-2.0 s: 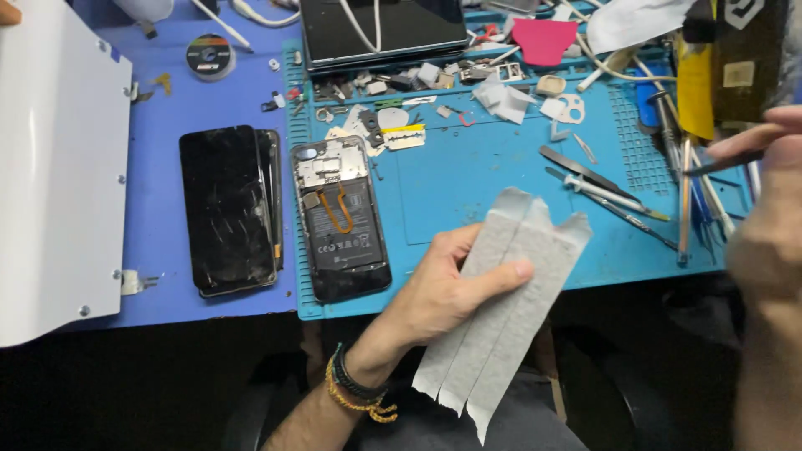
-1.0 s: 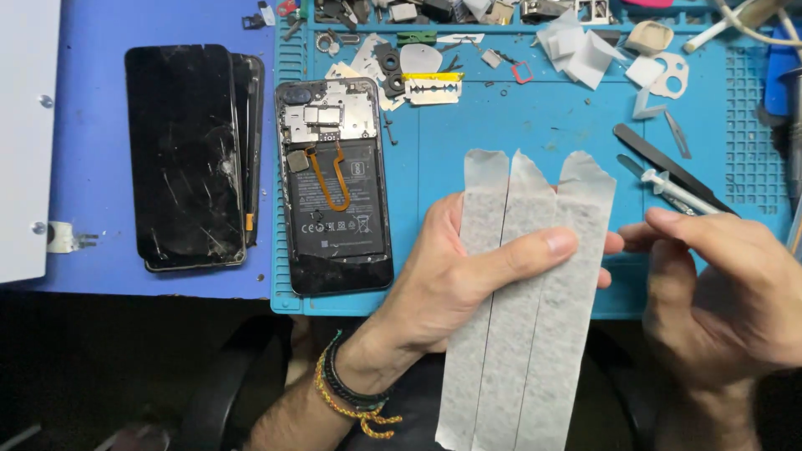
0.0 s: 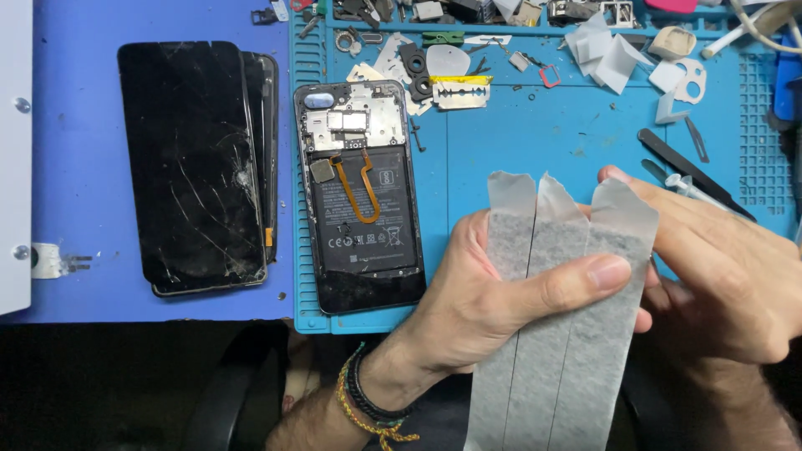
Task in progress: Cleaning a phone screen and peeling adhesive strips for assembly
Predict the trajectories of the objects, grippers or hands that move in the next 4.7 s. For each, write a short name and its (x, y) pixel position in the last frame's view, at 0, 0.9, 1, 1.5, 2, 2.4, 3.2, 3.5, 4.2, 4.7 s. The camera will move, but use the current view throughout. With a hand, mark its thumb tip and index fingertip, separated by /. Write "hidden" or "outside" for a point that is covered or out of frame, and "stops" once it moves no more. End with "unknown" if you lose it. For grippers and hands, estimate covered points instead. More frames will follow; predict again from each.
metal scalpel: hidden (659, 260) (656, 258) (654, 246) (661, 251) (667, 255) (718, 278) (676, 257) (681, 265) (684, 270)
left hand: (620, 272)/(637, 268) (616, 269)/(636, 261) (618, 270)/(636, 264) (620, 269)/(640, 259) (625, 274)/(627, 267) (627, 276)/(628, 271) (629, 278)/(606, 278) (630, 281)/(591, 286) (635, 295)/(603, 285) (632, 294)/(601, 285)
right hand: (628, 245)/(632, 203) (638, 259)/(641, 201) (633, 256)/(638, 200) (639, 238)/(654, 193) (686, 209)/(693, 191) (643, 228)/(662, 198) (701, 238)/(698, 219) (671, 217)/(651, 215) (674, 190)/(660, 169) (652, 260)/(652, 221)

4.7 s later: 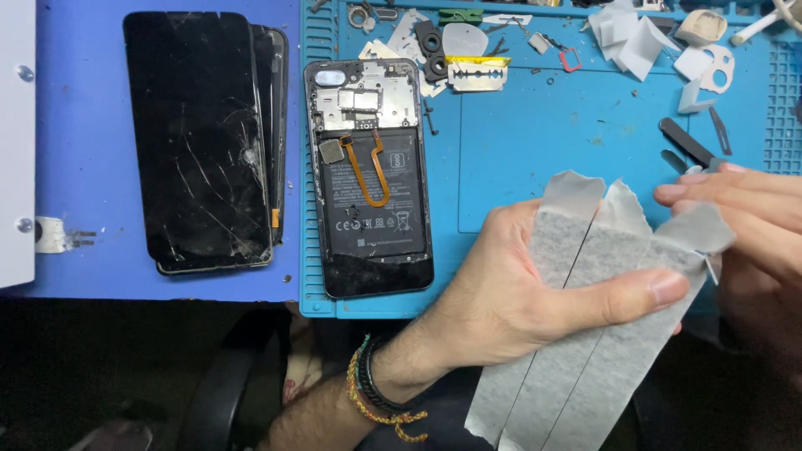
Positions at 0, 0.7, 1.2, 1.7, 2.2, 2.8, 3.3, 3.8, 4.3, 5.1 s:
phone panel covered in masking tape: (584, 343) (584, 341) (584, 345) (582, 342) (583, 348) (585, 341) (589, 346) (587, 344) (592, 342) (597, 353)
metal scalpel: (712, 267) (715, 269) (676, 230) (771, 260) (674, 244) (758, 203) (678, 253) (677, 250) (676, 246) hidden
left hand: (670, 289)/(632, 279) (669, 293)/(638, 277) (671, 297)/(629, 285) (669, 290)/(615, 289) (676, 302)/(635, 280) (675, 301)/(649, 280) (676, 307)/(632, 292) (678, 307)/(634, 290) (686, 300)/(644, 284) (665, 276)/(645, 279)
right hand: (678, 256)/(679, 215) (742, 266)/(684, 209) (676, 241)/(654, 192) (751, 253)/(725, 204) (672, 241)/(654, 207) (731, 174)/(708, 171) (670, 263)/(656, 208) (680, 180)/(655, 160) (680, 253)/(662, 207) outside/(773, 133)

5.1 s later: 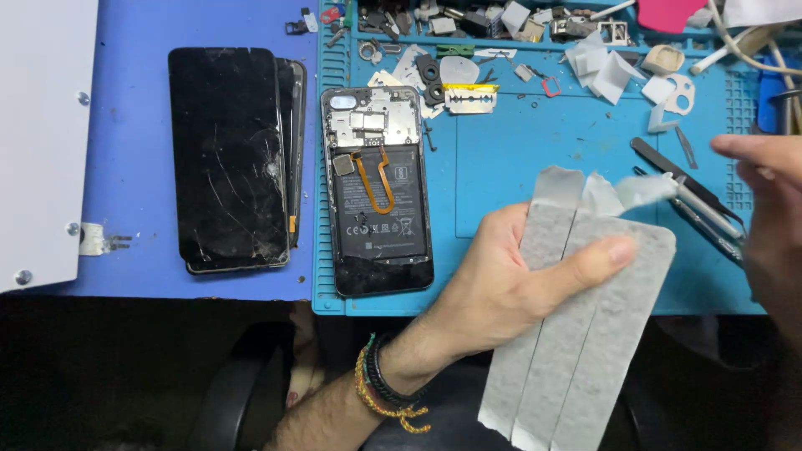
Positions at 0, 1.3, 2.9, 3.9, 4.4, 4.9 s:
phone panel covered in masking tape: (576, 331) (608, 318) (606, 322) (607, 329) (611, 332) (610, 341)
metal scalpel: hidden hidden (684, 238) hidden (655, 235) (648, 236)
masking tape scrap: hidden hidden hidden (649, 189) (607, 210) (609, 213)
left hand: (629, 260)/(616, 267) (644, 288)/(643, 254) (645, 294)/(652, 261) (649, 307)/(649, 287) (654, 314)/(651, 294) (657, 329)/(654, 314)
right hand: (760, 164)/(731, 148) (655, 224)/(642, 193) (683, 235)/(668, 205) unknown

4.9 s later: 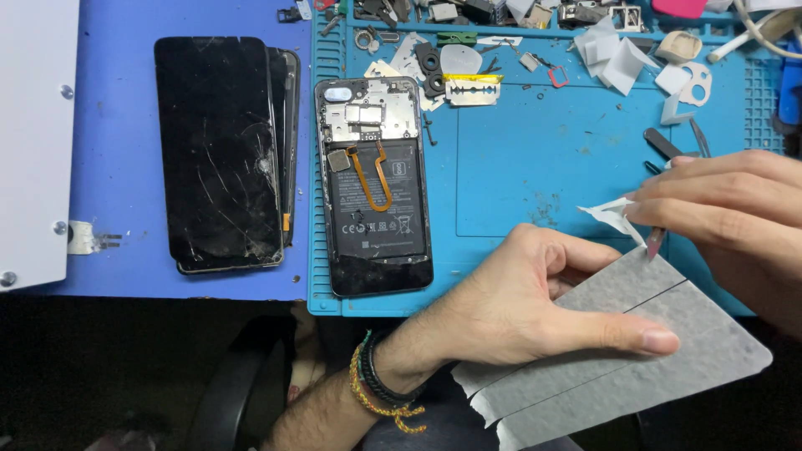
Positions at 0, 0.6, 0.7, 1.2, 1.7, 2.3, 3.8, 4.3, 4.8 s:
phone panel covered in masking tape: (614, 351) (615, 353) (617, 355) (645, 360) (665, 378) (666, 372) (650, 345) (548, 325) (678, 330)
metal scalpel: (655, 238) (714, 198) (740, 203) (750, 234) (738, 265) hidden hidden outside outside
masking tape scrap: (614, 215) (584, 229) (589, 231) (656, 200) (694, 251) (690, 252) (615, 202) (790, 165) (765, 226)
left hand: (664, 341)/(661, 322) (669, 346)/(666, 332) (672, 344)/(664, 333) (681, 319)/(694, 316) (713, 351)/(735, 335) (710, 349)/(722, 344) (637, 367)/(655, 348) (549, 233)/(546, 215) (659, 240)/(680, 195)
right hand: (664, 235)/(626, 216) (701, 178)/(676, 173) (716, 178)/(692, 180) (765, 216)/(712, 202) (756, 254)/(700, 236) outside/(754, 181) (637, 220)/(613, 193) outside (795, 257)/outside

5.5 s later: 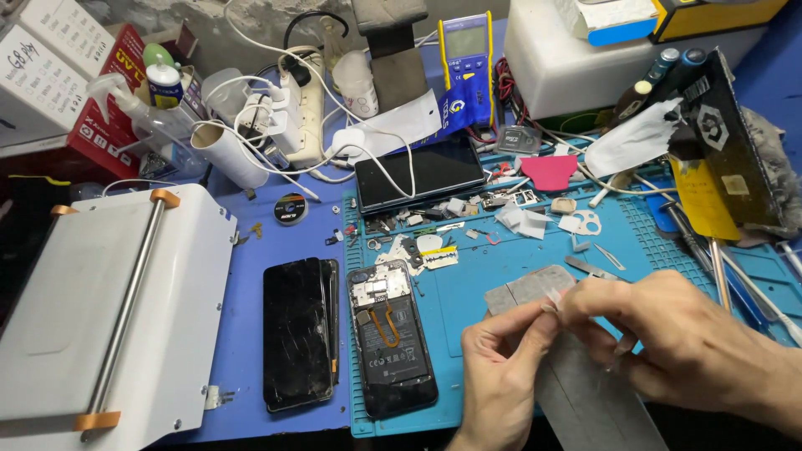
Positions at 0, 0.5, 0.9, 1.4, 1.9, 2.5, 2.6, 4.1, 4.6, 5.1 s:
phone panel covered in masking tape: (570, 370) (558, 373) (562, 371) (553, 367) (554, 377) (541, 381) (545, 383) (534, 410) (541, 402) (537, 368)
metal scalpel: (623, 348) (609, 363) (614, 369) (661, 387) (654, 337) (641, 396) (643, 399) hidden hidden hidden
masking tape scrap: (554, 301) (540, 297) (546, 299) (572, 302) (558, 315) (537, 317) (546, 322) hidden hidden hidden
left hand: (556, 318)/(563, 304) (548, 313)/(548, 303) (554, 318)/(562, 310) (548, 317)/(543, 296) (560, 329)/(552, 316) (545, 323)/(534, 318) (552, 328)/(541, 321) (534, 337)/(539, 325) (535, 335)/(538, 319) (528, 328)/(520, 329)
right hand: (602, 337)/(571, 318) (578, 332)/(546, 299) (598, 323)/(558, 296) (590, 331)/(585, 310) (571, 322)/(565, 303) (584, 337)/(546, 316) (579, 342)/(548, 318) unknown

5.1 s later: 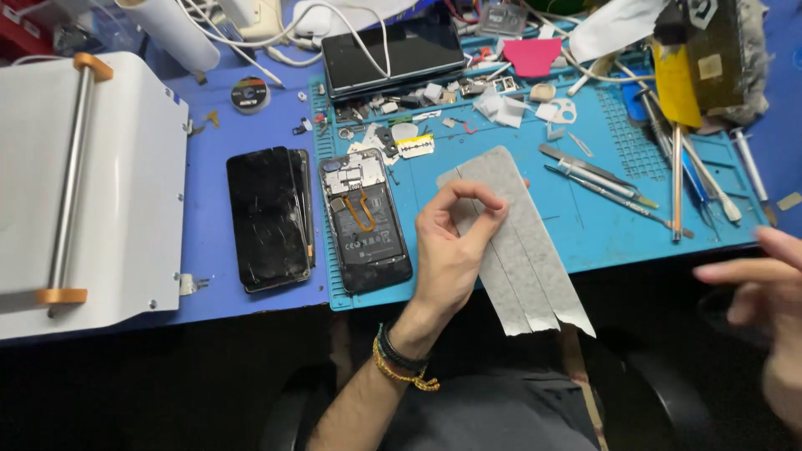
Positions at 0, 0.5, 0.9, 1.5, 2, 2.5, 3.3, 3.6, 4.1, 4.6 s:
phone panel covered in masking tape: (511, 241) (507, 232) (570, 238) (597, 291) (534, 265) (518, 269) (501, 226) (503, 223) (503, 226) (504, 234)
metal scalpel: hidden (595, 228) (663, 194) (616, 129) (610, 132) (628, 209) (561, 191) (573, 193) (561, 203) (559, 204)
left hand: (506, 205)/(499, 204) (494, 191)/(419, 134) (508, 204)/(443, 139) (599, 302)/(575, 298) (553, 235)/(548, 213) (539, 229)/(556, 209) (526, 227)/(548, 212) (529, 226)/(545, 212) (529, 227)/(546, 222) (526, 219)/(525, 192)
right hand: (693, 322)/(688, 245) (545, 264)/(547, 245) (618, 235)/(613, 225) (580, 263)/(619, 252) (651, 164)/(598, 137) (613, 189)/(605, 178) (554, 200)/(544, 169) (567, 174)/(550, 166) (561, 189)/(542, 178) (564, 185)/(546, 175)

